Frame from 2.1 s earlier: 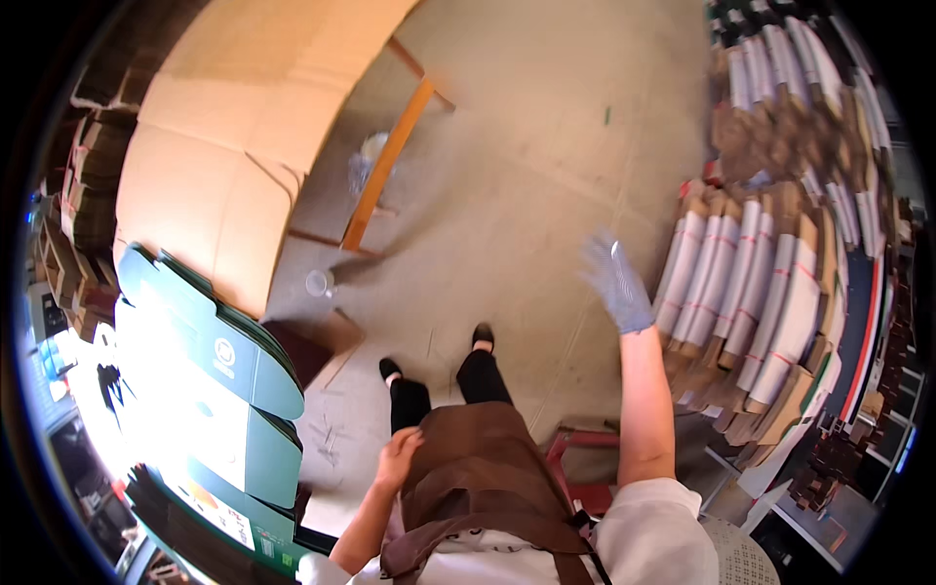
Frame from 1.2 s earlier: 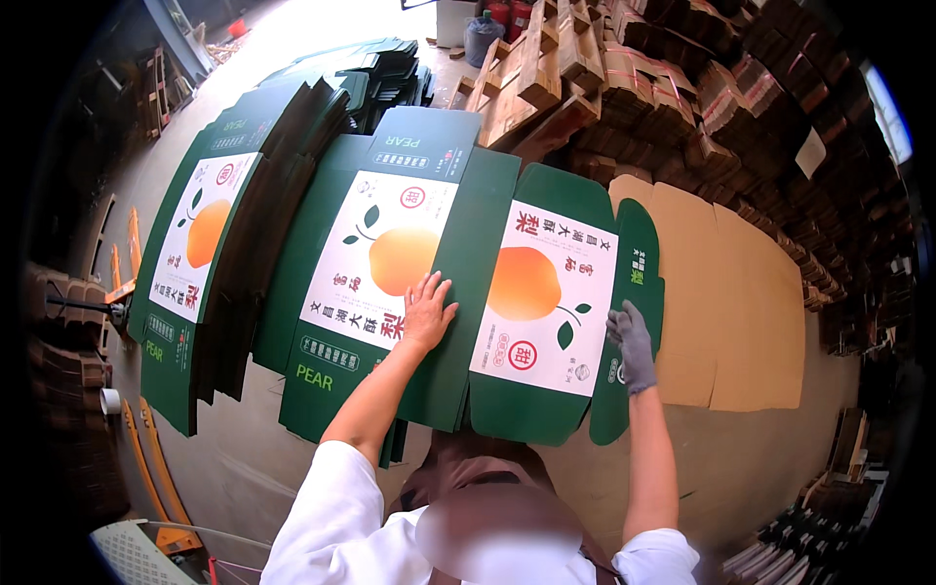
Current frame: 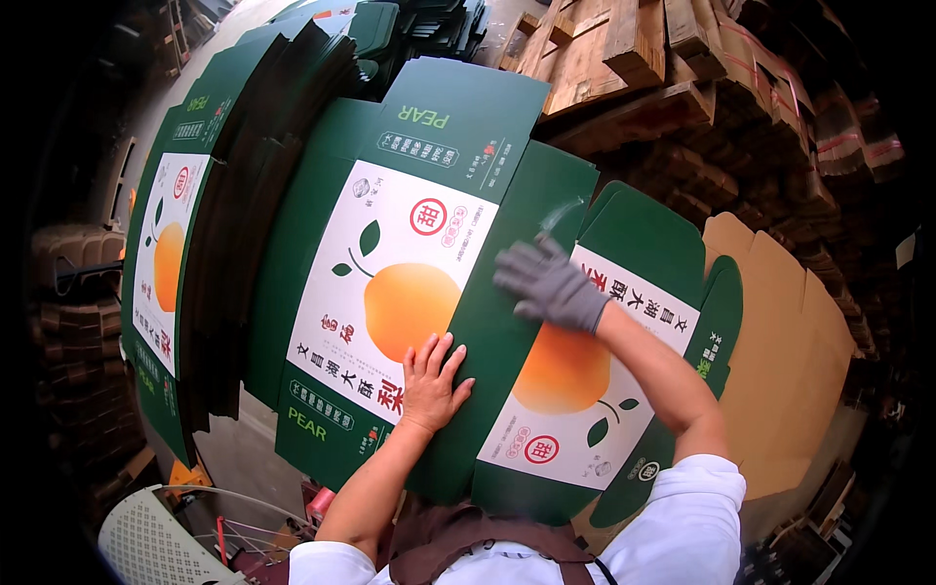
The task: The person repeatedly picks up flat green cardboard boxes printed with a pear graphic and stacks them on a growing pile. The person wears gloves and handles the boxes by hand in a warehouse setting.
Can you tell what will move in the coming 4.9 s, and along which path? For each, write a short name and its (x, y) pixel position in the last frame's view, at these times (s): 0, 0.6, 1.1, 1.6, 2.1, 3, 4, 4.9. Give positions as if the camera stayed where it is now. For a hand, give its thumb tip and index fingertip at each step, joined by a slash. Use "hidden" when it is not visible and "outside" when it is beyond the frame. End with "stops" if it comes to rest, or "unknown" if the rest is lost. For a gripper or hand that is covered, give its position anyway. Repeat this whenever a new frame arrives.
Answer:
green pear-print box blank with PEAR flaps: (165, 256) (165, 256) (165, 256) (163, 268) (271, 302) (376, 290) stops
green pear-print box blank with rounded flaps and brown back: (782, 351) (782, 351) (782, 351) (782, 351) (782, 351) (782, 351) (767, 377) (851, 511)
right hand: (532, 270)/(527, 234) (583, 201)/(614, 167) (512, 339)/(523, 306) (262, 287)/(277, 282) (326, 323)/(329, 309) (475, 326)/(484, 318) (744, 463)/(741, 466) unknown

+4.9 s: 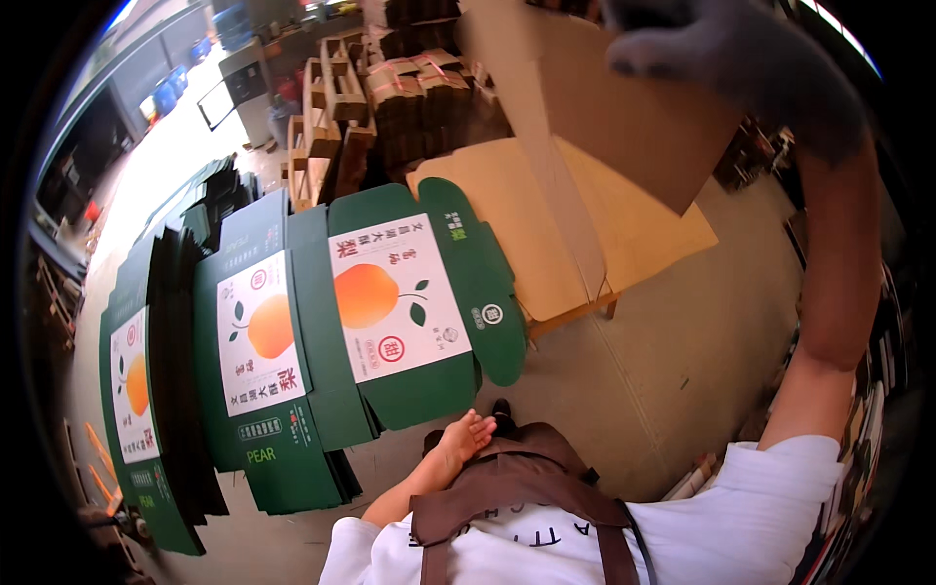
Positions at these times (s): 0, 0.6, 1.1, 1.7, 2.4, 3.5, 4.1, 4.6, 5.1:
green pear-print box blank with PEAR flaps: (259, 333) (259, 333) (259, 333) (259, 333) (282, 361) (274, 343) stops
green pear-print box blank with rounded flaps and brown back: (585, 124) (411, 313) (423, 303) (393, 302) (390, 295) (379, 294) stops
left hand: (470, 409)/(483, 417) (371, 403)/(378, 408) (378, 427)/(380, 428) (343, 415)/(334, 413) (343, 412)/(326, 395) (345, 416)/(332, 401) stops
right hand: (620, 60)/(648, 61) (354, 413)/(371, 409) (384, 215)/(407, 202) (340, 198)/(359, 175) (337, 199)/(353, 182) (339, 212)/(354, 188) (338, 219)/(351, 194) stops

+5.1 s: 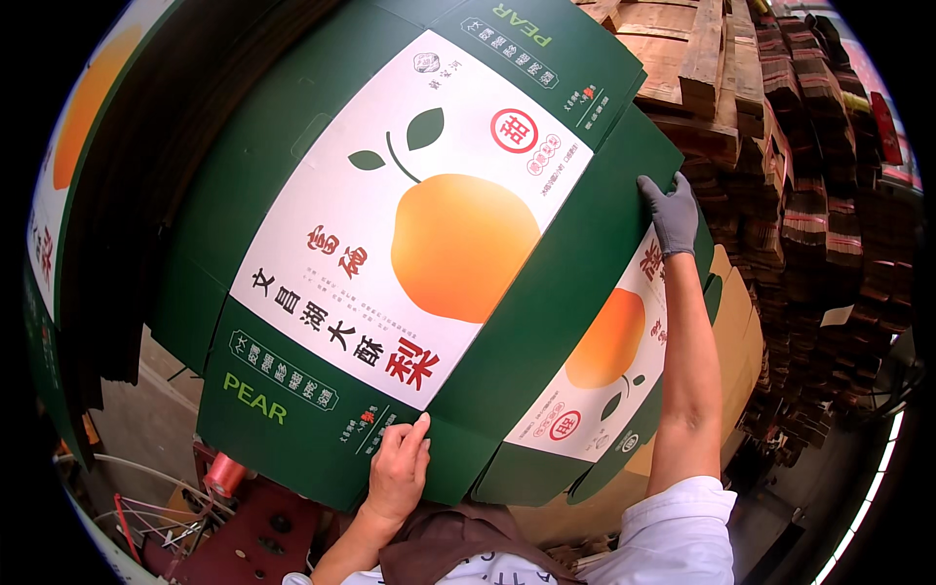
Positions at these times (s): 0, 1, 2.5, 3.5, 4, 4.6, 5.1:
green pear-print box blank with PEAR flaps: (409, 222) (411, 219) (429, 205) (436, 214) stops
left hand: (425, 444)/(426, 418) (423, 444)/(425, 418) (534, 283)/(540, 241) (377, 289)/(373, 256) (389, 273)/(385, 244) (381, 257)/(381, 236) (364, 272)/(360, 248)
right hand: (642, 179)/(674, 171) (643, 178)/(675, 172) (657, 176)/(672, 176) (543, 111)/(564, 83) (474, 178)/(506, 136) (403, 352)/(429, 302) (578, 201)/(599, 179)

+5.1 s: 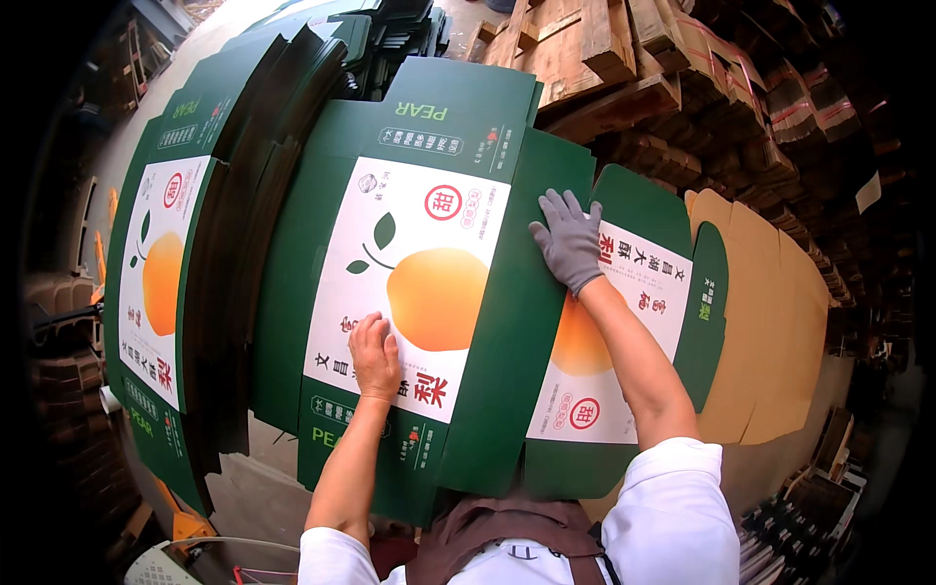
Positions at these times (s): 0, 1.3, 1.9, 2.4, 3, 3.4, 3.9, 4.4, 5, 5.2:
green pear-print box blank with PEAR flaps: (158, 278) (173, 270) (273, 340) (454, 314) (406, 260) (404, 278) stops
green pear-print box blank with rounded flaps and brown back: (768, 322) (768, 322) (768, 322) (768, 322) (768, 322) (749, 328) (749, 325) (813, 376) (709, 371) (651, 369)
left hand: (391, 337)/(384, 322) (212, 367)/(193, 352) (327, 502)/(286, 485) (346, 482)/(343, 473) (322, 461)/(303, 454) (602, 494)/(623, 478) (631, 482)/(634, 465) (665, 503)/(665, 483) (545, 412)/(573, 418) (497, 421)/(500, 422)
right hand: (534, 223)/(547, 196) (221, 420)/(193, 459) (344, 331)/(339, 315) (541, 319)/(533, 307) (605, 374)/(609, 361) (749, 411)/(752, 415) (753, 410)/(749, 414) (864, 464)/(860, 469) (603, 464)/(607, 458) (499, 488)/(514, 474)

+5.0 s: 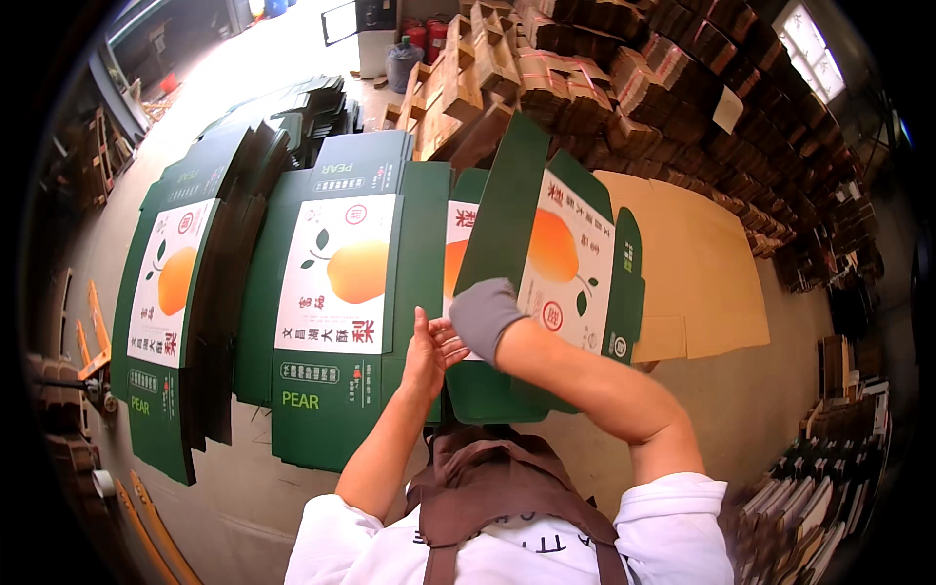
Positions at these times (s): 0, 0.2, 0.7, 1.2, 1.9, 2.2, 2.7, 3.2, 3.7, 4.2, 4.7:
green pear-print box blank with PEAR flaps: (336, 273) (336, 273) (336, 273) (336, 273) (340, 314) (339, 314) (335, 314) (330, 293) (332, 287) stops
green pear-print box blank with rounded flaps and brown back: (556, 263) (508, 285) (510, 284) (467, 285) (471, 283) (473, 285) (475, 283) (471, 274) (472, 277) (477, 278) (494, 284)
left hand: (420, 310)/(451, 321) (409, 360)/(414, 364) (436, 417)/(435, 411) (393, 398)/(384, 387) (395, 392)/(384, 365) (396, 393)/(385, 366) (397, 394)/(386, 365) (397, 399)/(387, 370) (399, 401)/(390, 375) (397, 401)/(389, 375) (390, 383)/(383, 363)
right hand: (469, 328)/(475, 328) (404, 380)/(421, 379) (478, 191)/(492, 187) (445, 169)/(464, 155) (439, 164)/(451, 151) (438, 167)/(451, 157) (439, 170)/(454, 158) (434, 176)/(449, 159) (425, 184)/(446, 156) (424, 185)/(443, 163) (422, 187)/(443, 163)

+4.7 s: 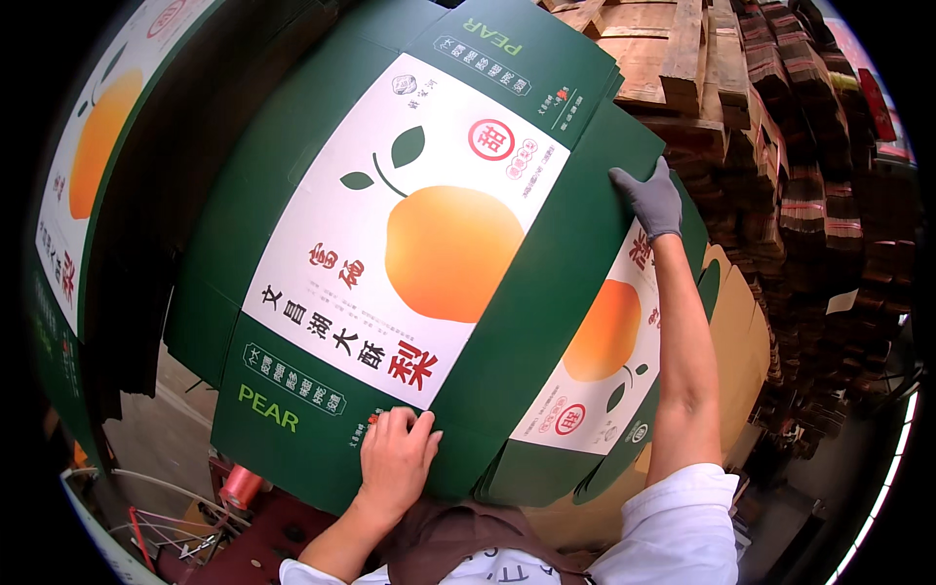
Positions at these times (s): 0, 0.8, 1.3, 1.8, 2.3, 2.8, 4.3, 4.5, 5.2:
green pear-print box blank with PEAR flaps: (91, 158) (91, 158) (91, 158) (91, 158) (91, 158) (91, 158) (69, 168) (80, 171) (398, 283)
left hand: (431, 438)/(433, 409) (513, 291)/(516, 254) (377, 289)/(370, 256) (382, 285)/(374, 252) (406, 381)/(429, 341) unknown
right hand: (615, 171)/(651, 157) (543, 200)/(556, 173) (500, 174)/(515, 134) (494, 150)/(524, 115) (378, 352)/(404, 302) (377, 351)/(401, 299) (146, 247)/(174, 254) (138, 217)/(159, 227) (482, 338)/(480, 322)

